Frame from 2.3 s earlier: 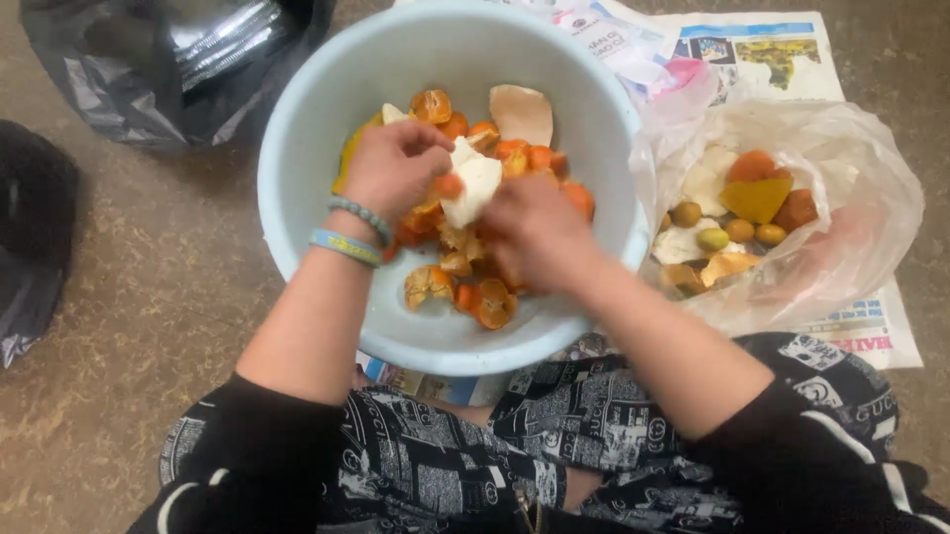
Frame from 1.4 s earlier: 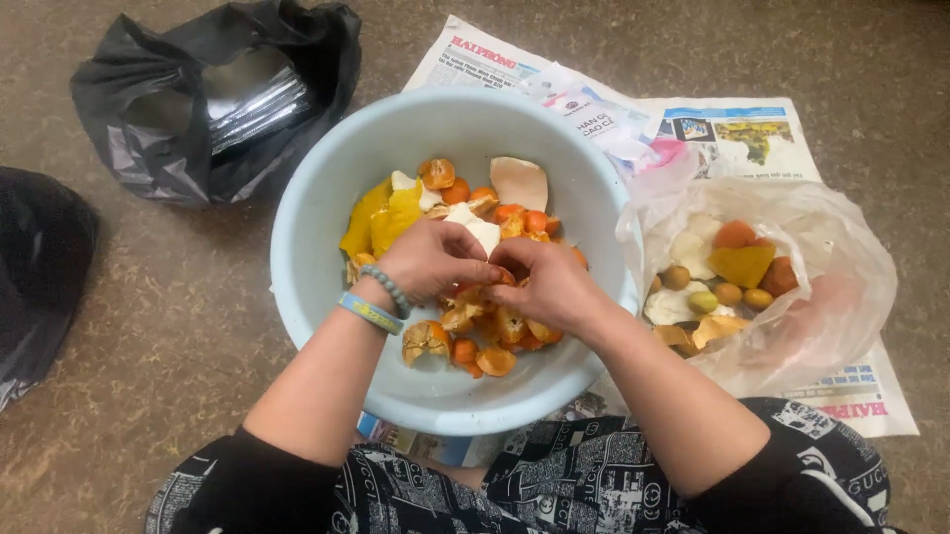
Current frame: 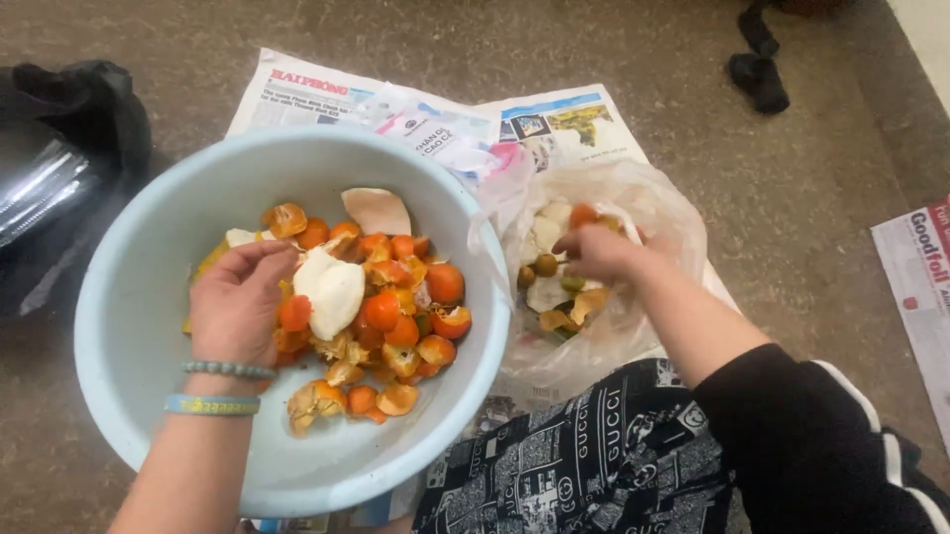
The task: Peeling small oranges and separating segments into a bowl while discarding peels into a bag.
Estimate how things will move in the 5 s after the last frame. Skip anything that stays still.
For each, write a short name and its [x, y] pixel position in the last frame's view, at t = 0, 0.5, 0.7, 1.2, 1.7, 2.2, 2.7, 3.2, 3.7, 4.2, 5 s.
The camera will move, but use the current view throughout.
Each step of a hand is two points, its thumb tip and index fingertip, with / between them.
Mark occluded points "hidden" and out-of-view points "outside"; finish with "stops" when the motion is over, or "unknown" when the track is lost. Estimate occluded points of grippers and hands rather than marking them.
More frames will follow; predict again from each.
handful of small yellow-green citrus fruits: [543, 268] [529, 285] [538, 297] [541, 203] [428, 315] stops
small orange mandarin: hidden hidden hidden hidden hidden [643, 320] [624, 267] [397, 271] [370, 279] [379, 271] [362, 261]
left hand: [289, 251]/[278, 243] [309, 258]/[298, 250] [308, 257]/[299, 250] [329, 262]/[320, 255] [333, 272]/[335, 265] [370, 297]/[372, 285] [395, 287]/[393, 271] [394, 288]/[367, 253] [373, 292]/[360, 270] [362, 296]/[350, 266] [363, 283]/[333, 263]
right hand: [571, 274]/[558, 255] [517, 304]/[524, 273] [533, 304]/[534, 275] [522, 227]/[524, 191] [594, 270]/[593, 280] [646, 323]/[645, 300] [617, 303]/[620, 242] [417, 286]/[409, 248] [384, 307]/[387, 272] [407, 252]/[399, 236] [366, 289]/[373, 239]

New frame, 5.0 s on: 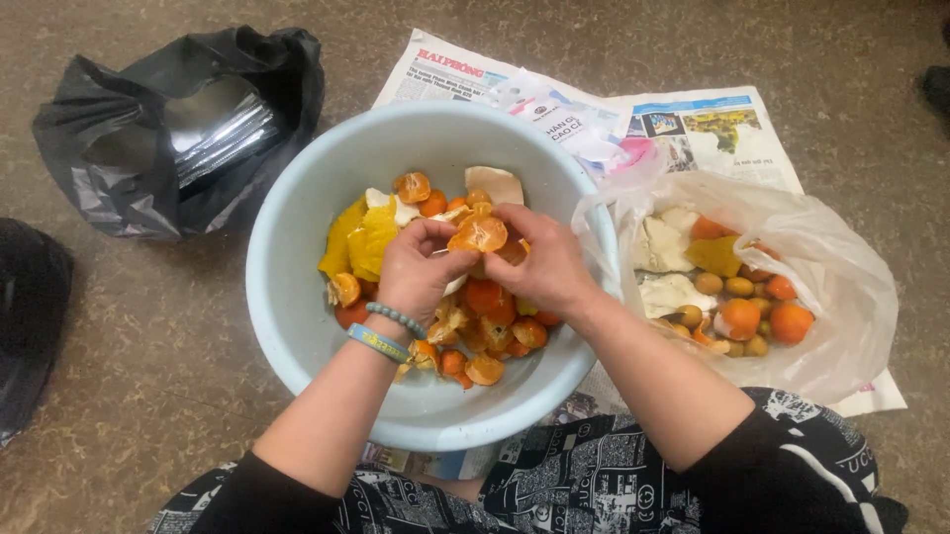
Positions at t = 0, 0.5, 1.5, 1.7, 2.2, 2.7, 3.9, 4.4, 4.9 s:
small orange mandarin: [710, 230] [710, 230] [713, 238] [714, 240] [597, 242] [488, 247] [483, 255] [473, 268] [489, 260]
left hand: [477, 255]/[452, 232] [462, 235]/[460, 226] [444, 233]/[434, 220] [450, 226]/[439, 214] [501, 229]/[504, 228] [491, 256]/[475, 215] [489, 271]/[477, 250] [487, 281]/[470, 257] [486, 271]/[475, 247]
right hand: [480, 261]/[493, 215] [509, 228]/[504, 214] [704, 231]/[721, 226] [723, 253]/[722, 222] [590, 274]/[598, 212] [509, 270]/[501, 218] [490, 266]/[489, 239] [487, 268]/[474, 255] [522, 237]/[515, 236]

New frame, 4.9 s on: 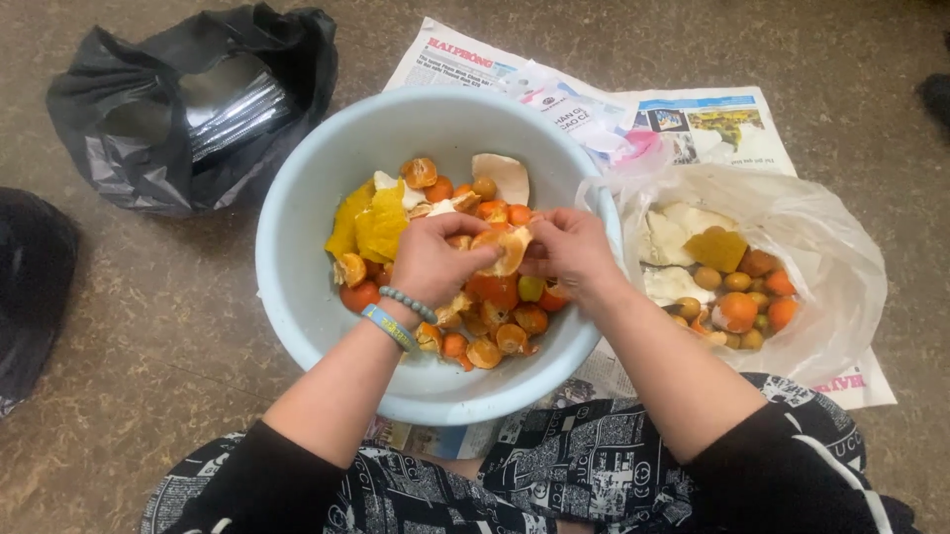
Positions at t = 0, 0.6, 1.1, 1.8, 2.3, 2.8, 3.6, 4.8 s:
small orange mandarin: [502, 248] [490, 242] [469, 230] [485, 235] [495, 242] [497, 234] [488, 236] [483, 230]
left hand: [498, 259]/[488, 234] [495, 251]/[484, 223] [451, 212]/[435, 209] [472, 228]/[456, 217] [481, 252]/[479, 226] [466, 221]/[457, 214] [482, 252]/[478, 234] [444, 231]/[442, 212]
right hand: [535, 226]/[528, 225] [501, 240]/[498, 218] [527, 218]/[523, 206] [518, 231]/[510, 207] [514, 237]/[497, 225] [525, 222]/[520, 211] [487, 252]/[492, 221] [542, 231]/[530, 215]

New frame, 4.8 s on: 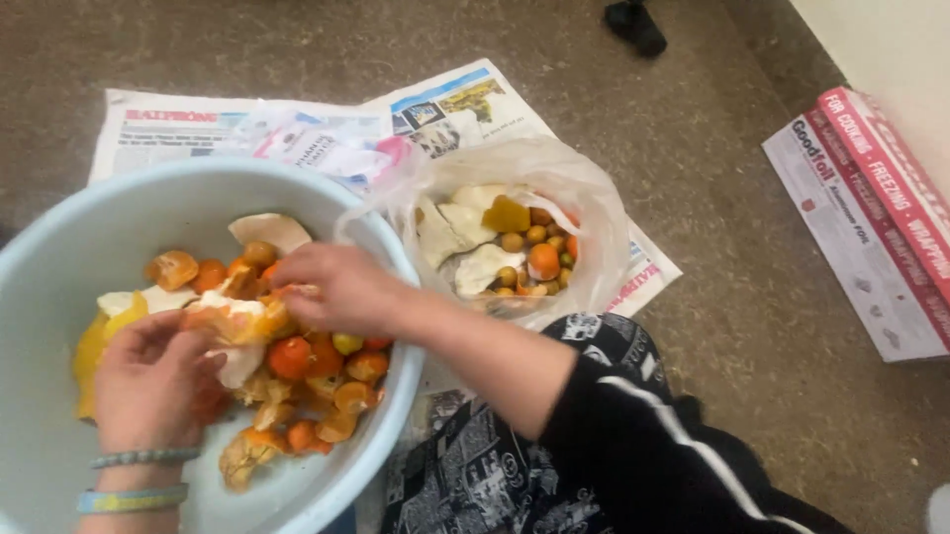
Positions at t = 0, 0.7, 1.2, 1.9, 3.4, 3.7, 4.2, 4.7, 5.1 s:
small orange mandarin: [242, 317] [229, 340] hidden hidden hidden hidden hidden hidden hidden
small orange mandarin: [543, 261] [552, 272] [275, 318] [276, 326] [254, 308] [269, 305] [252, 307] [263, 302] [259, 309]
left hand: [193, 340]/[185, 318] [192, 327]/[180, 306] [213, 319]/[236, 305] [272, 357]/[243, 319] [251, 345]/[219, 318] [229, 347]/[214, 320] [242, 344]/[213, 316] [221, 344]/[211, 311] [248, 347]/[213, 321]
right hand: [293, 299]/[275, 287] [544, 282]/[548, 274] [295, 335]/[235, 329] [271, 356]/[250, 321] [257, 336]/[248, 306] [304, 283]/[287, 275] [255, 344]/[241, 283] [285, 286]/[268, 267] [267, 336]/[236, 298]

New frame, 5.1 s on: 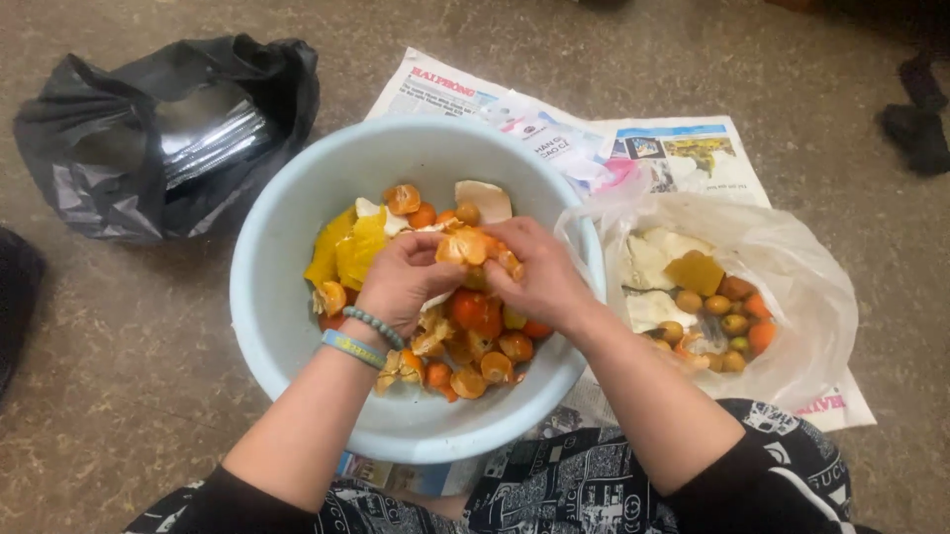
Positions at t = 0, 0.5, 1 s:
left hand: [469, 273]/[446, 242] [470, 280]/[458, 258] [461, 266]/[462, 246]
right hand: [487, 271]/[480, 231] [481, 277]/[475, 250] [523, 256]/[494, 241]

